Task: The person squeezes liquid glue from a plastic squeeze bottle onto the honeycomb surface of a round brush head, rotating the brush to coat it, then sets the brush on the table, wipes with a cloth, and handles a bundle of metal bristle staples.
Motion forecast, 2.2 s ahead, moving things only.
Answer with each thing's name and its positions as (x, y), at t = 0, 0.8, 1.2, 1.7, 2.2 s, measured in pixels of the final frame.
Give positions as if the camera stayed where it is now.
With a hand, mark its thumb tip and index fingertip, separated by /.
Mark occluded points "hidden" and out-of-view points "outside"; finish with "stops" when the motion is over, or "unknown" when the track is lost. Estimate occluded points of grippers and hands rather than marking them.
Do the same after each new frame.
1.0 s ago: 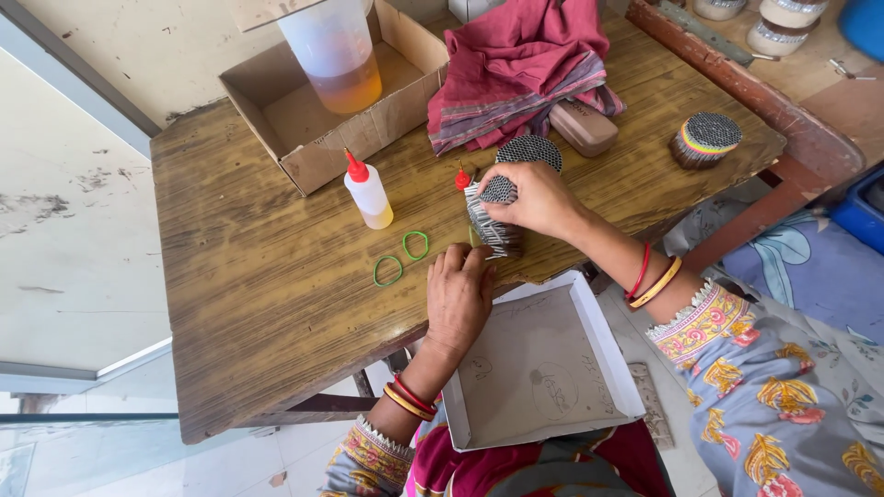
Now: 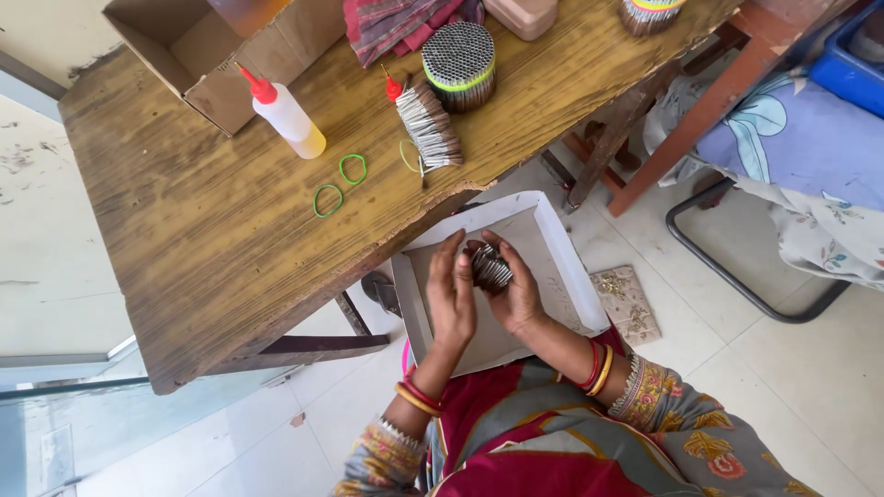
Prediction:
left hand: (462, 257)/(461, 231) (478, 241)/(476, 220) (492, 259)/(489, 234) (486, 251)/(477, 221) (496, 252)/(480, 218)
right hand: (507, 245)/(486, 236) (505, 255)/(486, 243) (498, 258)/(475, 242) (511, 241)/(490, 225) (516, 240)/(499, 224)

